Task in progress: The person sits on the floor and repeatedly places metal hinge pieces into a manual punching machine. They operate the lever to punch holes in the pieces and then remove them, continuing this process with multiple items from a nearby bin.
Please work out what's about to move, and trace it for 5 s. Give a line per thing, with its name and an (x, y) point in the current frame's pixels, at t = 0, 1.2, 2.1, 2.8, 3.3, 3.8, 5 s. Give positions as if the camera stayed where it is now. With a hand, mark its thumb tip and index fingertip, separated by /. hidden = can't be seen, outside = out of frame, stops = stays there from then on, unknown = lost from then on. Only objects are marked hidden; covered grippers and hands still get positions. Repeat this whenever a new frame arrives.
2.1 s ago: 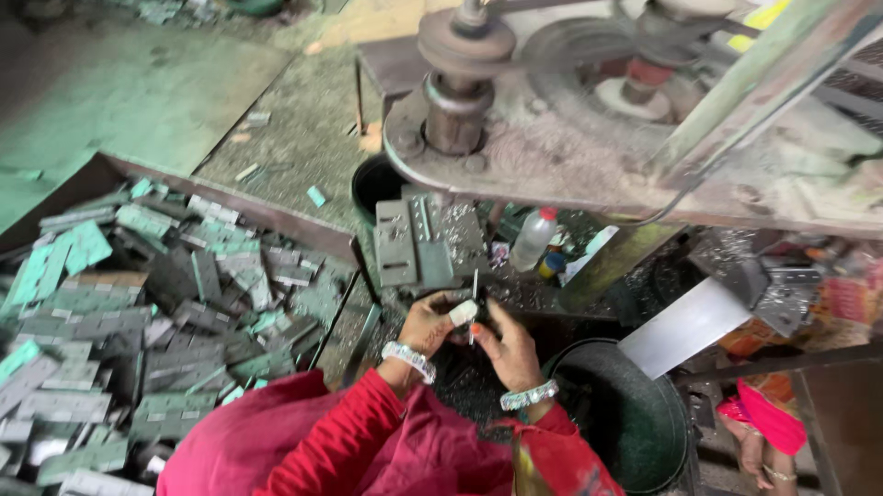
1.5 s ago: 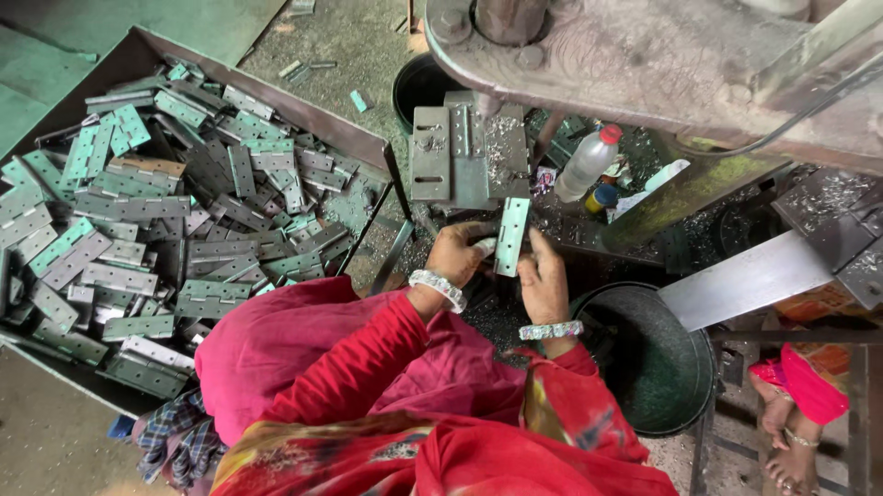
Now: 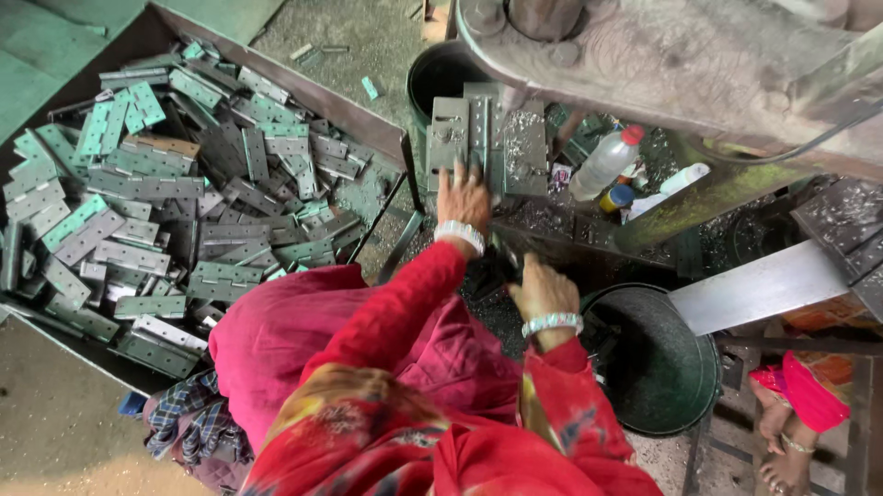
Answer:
metal machine lever handle: (508, 262) (501, 279) (498, 274) (502, 257) (503, 264) (503, 253) (504, 257)
steel hinge: (486, 168) (483, 135) (480, 136) (481, 134) (482, 121) (486, 170) (486, 168)
left hand: (485, 202)/(482, 186) (492, 182)/(481, 166) (483, 177)/(477, 161) (481, 175)/(474, 158) (483, 162)/(476, 146) (485, 211)/(470, 190) (482, 195)/(477, 172)
right hand: (507, 294)/(529, 275) (497, 302)/(524, 286) (494, 292)/(520, 279) (500, 285)/(522, 274) (497, 290)/(525, 276) (497, 272)/(524, 259) (499, 284)/(523, 265)

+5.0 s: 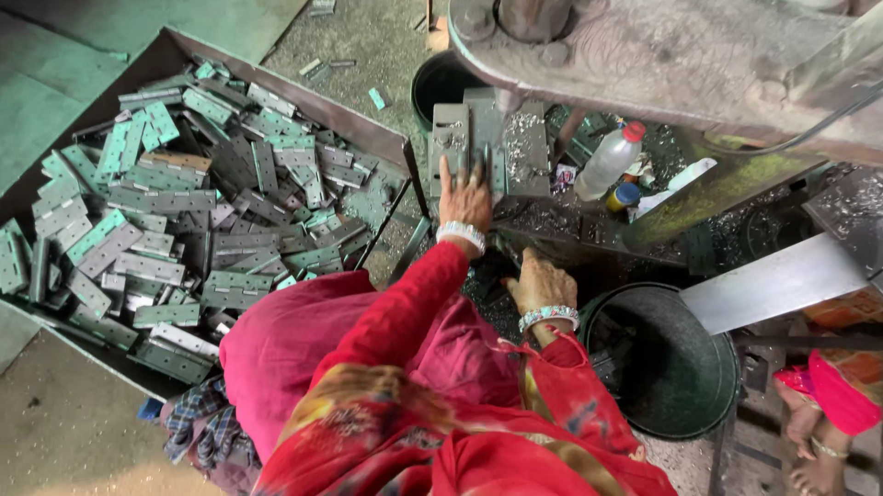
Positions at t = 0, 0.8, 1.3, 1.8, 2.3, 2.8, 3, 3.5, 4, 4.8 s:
metal machine lever handle: (510, 259) (506, 271) (508, 267) (508, 264) (524, 267) (507, 239) (510, 244) (515, 245) (507, 256) (504, 268)
steel hinge: (490, 171) (485, 154) (486, 148) (485, 131) (481, 121) (481, 121) (481, 121) (481, 121) (481, 121) hidden
left hand: (487, 198)/(482, 176) (481, 191)/(482, 175) (491, 175)/(481, 166) (490, 165)/(480, 146) (425, 157)/(421, 141) (354, 214)/(351, 209) (348, 213)/(346, 208) (470, 165)/(464, 139) (496, 186)/(480, 177) (485, 185)/(480, 169)
right hand: (506, 286)/(530, 267) (501, 296)/(527, 286) (505, 291)/(526, 285) (507, 295)/(533, 282) (515, 279)/(543, 259) (511, 250)/(536, 236) (512, 254)/(537, 242) (507, 262)/(535, 244) (503, 292)/(528, 263) (503, 295)/(531, 281)

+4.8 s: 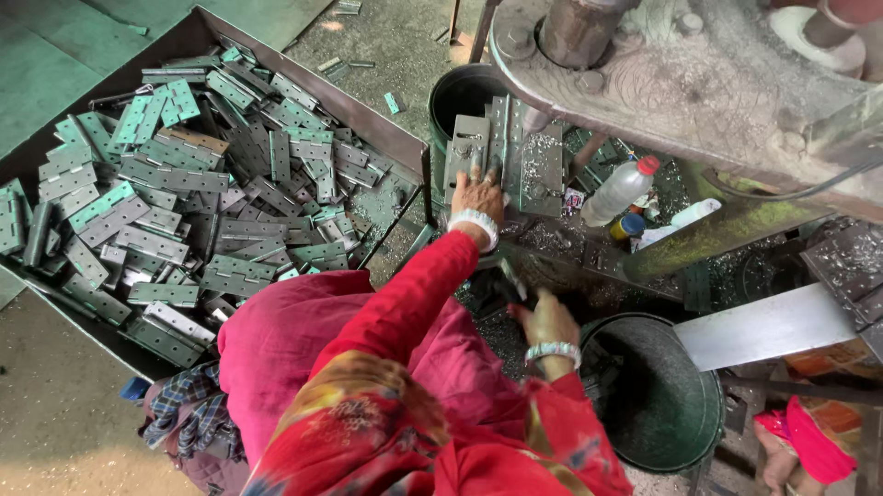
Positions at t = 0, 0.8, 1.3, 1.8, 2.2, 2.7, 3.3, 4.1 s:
metal machine lever handle: (513, 282) (515, 288) (520, 271) (523, 272) (520, 273) (514, 278) (513, 291) (529, 292)
steel hinge: (505, 158) (511, 153) (527, 138) (536, 164) (521, 195) (502, 172) (498, 146) (503, 131)
left hand: (503, 199)/(498, 183) (502, 188)/(497, 175) (516, 183)/(502, 171) (533, 180)/(531, 178) (518, 221)/(501, 209) (503, 197)/(500, 187) (512, 184)/(502, 165) (420, 202)/(422, 192)
right hand: (511, 309)/(539, 297) (507, 307)/(533, 299) (519, 298)/(543, 289) (521, 295)/(542, 284) (522, 291)/(541, 280) (514, 305)/(537, 296) (509, 309)/(535, 297) (520, 312)/(537, 310)

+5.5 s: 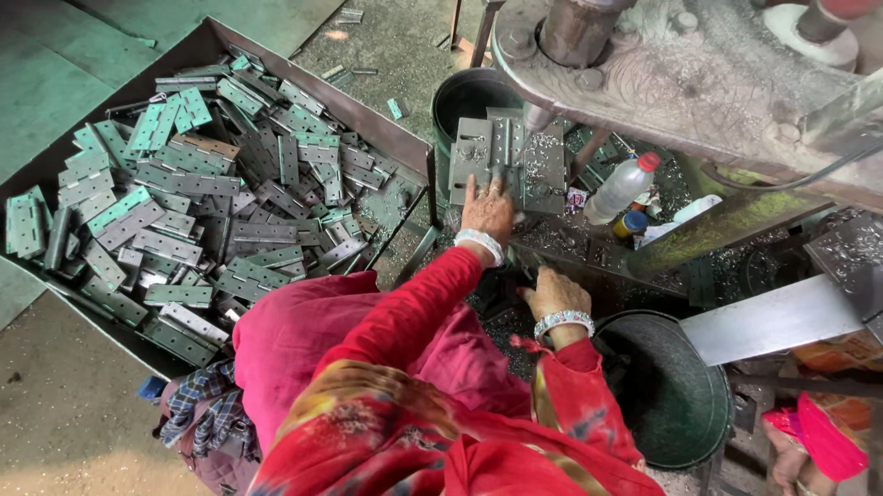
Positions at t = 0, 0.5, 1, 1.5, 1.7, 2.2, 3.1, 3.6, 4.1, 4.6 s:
metal machine lever handle: (526, 271) (519, 270) (515, 286) (518, 274) (522, 268) (524, 273) (525, 263) (527, 261) (518, 281) (517, 288)
steel hinge: (508, 187) (506, 157) (503, 161) (507, 141) (509, 138) (516, 121) (510, 201) (513, 183) (507, 156) (507, 154)
left hand: (517, 218)/(510, 204) (516, 193)/(507, 173) (506, 193)/(502, 177) (509, 183)/(505, 161) (511, 173)/(502, 159) (513, 154)/(506, 140) (502, 219)/(497, 198) (515, 204)/(504, 192) (514, 186)/(502, 172) (509, 188)/(500, 172)
right hand: (522, 291)/(542, 282) (513, 296)/(535, 290) (509, 304)/(531, 296) (512, 295)/(534, 288) (518, 297)/(538, 289) (519, 291)/(540, 283) (520, 285)/(541, 277) (522, 285)/(542, 275) (510, 302)/(534, 295) (510, 305)/(530, 293)

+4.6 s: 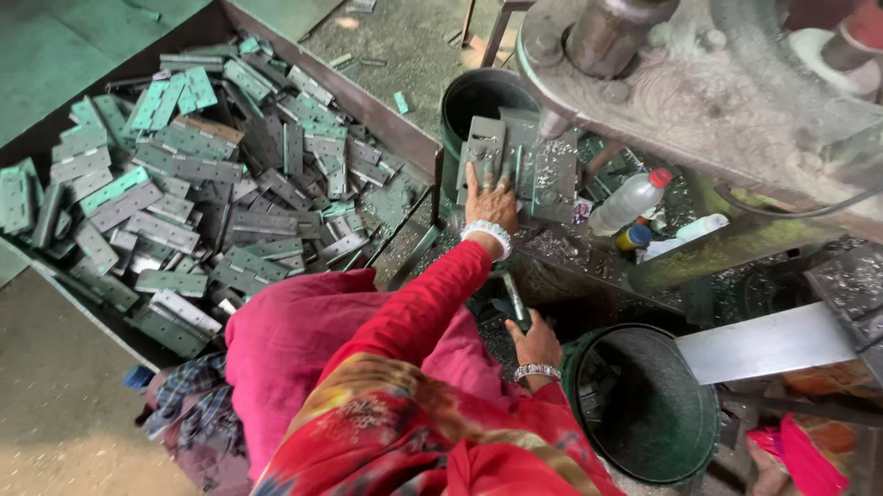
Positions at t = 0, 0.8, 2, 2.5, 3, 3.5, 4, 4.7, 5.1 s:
metal machine lever handle: (515, 300) (517, 300) (519, 288) (518, 303) (521, 301) (518, 296) (522, 291) (520, 286) (521, 280)
steel hinge: (519, 168) (515, 147) (519, 137) (519, 137) (519, 137) (519, 137) hidden hidden hidden
steel hinge: hidden hidden (519, 191) (518, 190) (523, 185) (517, 171) (518, 164) (519, 148) (538, 171)
left hand: (514, 199)/(506, 183) (525, 174)/(521, 157) (515, 186)/(512, 174) (523, 215)/(514, 208) (517, 209)/(515, 196) (514, 208)/(509, 199) (514, 205)/(508, 191) (513, 195)/(506, 188) (538, 197)/(541, 185)

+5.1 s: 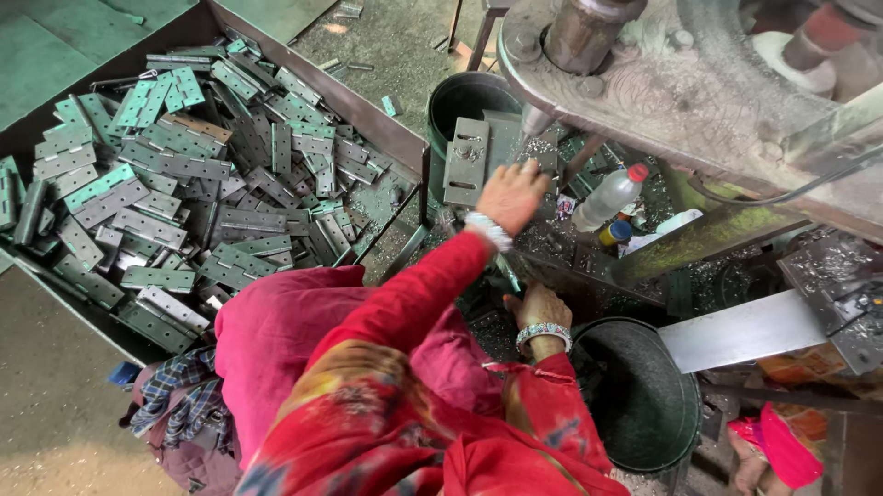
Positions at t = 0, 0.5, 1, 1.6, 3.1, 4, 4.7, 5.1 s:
metal machine lever handle: (509, 276) (515, 266) (514, 266) (509, 284) (511, 293) (521, 287) (505, 288) (507, 297)
steel hinge: (524, 168) (514, 209) (507, 186) (507, 182) (505, 141) stops
steel hinge: hidden hidden hidden hidden hidden hidden (501, 201) (509, 180)
left hand: (524, 195)/(527, 183) (523, 220)/(502, 214) (512, 222)/(494, 212) (501, 218)/(496, 211) (467, 183)/(461, 162) (364, 188)/(362, 189) (488, 227)/(490, 210) (513, 200)/(499, 187)
right hand: (506, 300)/(528, 294) (514, 287)/(533, 280) (514, 288)/(534, 280) (503, 319)/(524, 309) (502, 313)/(517, 306) (511, 313)/(529, 303) (499, 321)/(520, 299) (500, 318)/(523, 303)

